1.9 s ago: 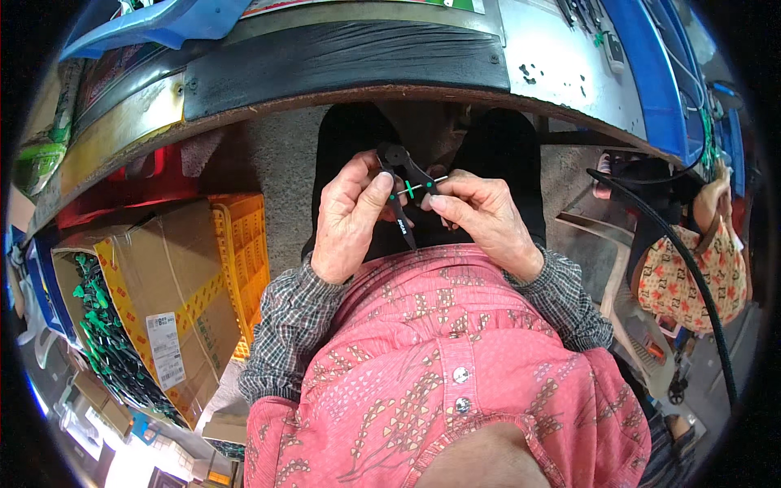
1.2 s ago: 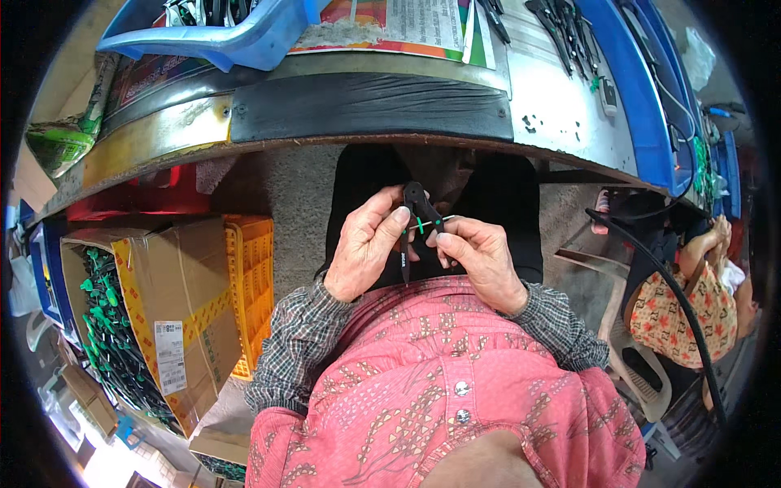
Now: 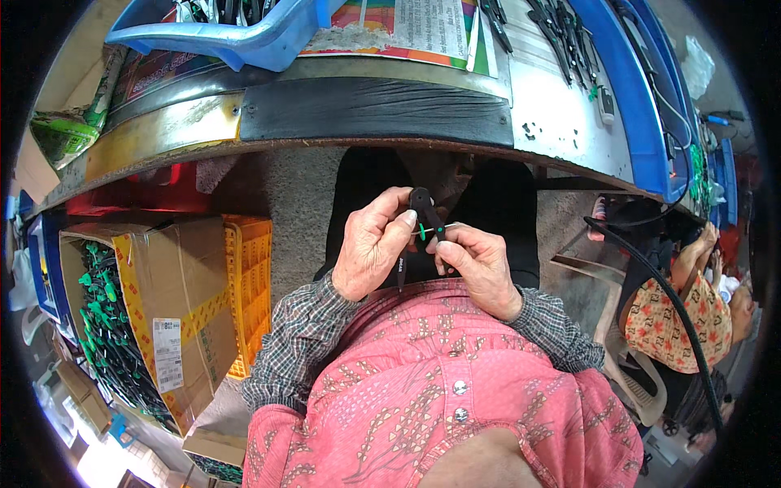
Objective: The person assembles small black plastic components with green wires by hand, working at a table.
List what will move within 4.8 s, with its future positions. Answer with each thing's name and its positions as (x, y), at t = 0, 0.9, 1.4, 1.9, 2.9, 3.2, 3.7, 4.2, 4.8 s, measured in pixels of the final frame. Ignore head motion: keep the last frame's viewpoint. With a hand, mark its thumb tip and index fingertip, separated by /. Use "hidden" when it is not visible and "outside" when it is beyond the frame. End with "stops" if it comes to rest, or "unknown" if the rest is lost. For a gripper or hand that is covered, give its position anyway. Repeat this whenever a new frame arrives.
left hand: (410, 213)/(425, 201) (415, 197)/(420, 203) (409, 194)/(420, 202) (413, 198)/(424, 205) stops
right hand: (441, 248)/(430, 251) (433, 249)/(429, 251) (433, 241)/(425, 244) (424, 238)/(422, 241) stops

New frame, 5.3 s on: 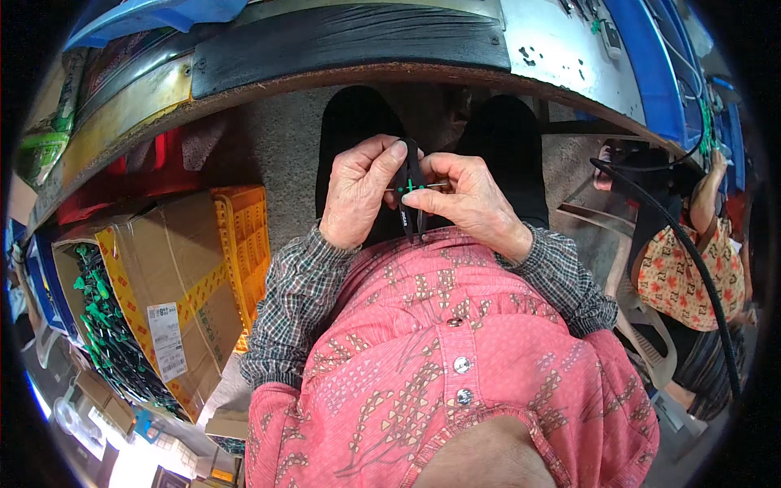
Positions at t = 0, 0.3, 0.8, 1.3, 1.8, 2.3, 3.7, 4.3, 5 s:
black drawing compass with green thumbwheel: (410, 183) (410, 182) (407, 182) (404, 182) (407, 182) (414, 183) (444, 166) stops
left hand: (399, 146)/(416, 154) (400, 146)/(416, 154) (397, 144)/(414, 152) (392, 142)/(407, 149) (395, 144)/(411, 151) (402, 147)/(419, 153) (432, 179)/(434, 156) stops
right hand: (411, 180)/(412, 191) (412, 182)/(411, 192) (414, 186)/(411, 186) (415, 205)/(412, 192) (412, 197)/(409, 186) (410, 194)/(413, 173) (451, 185)/(442, 178) stops

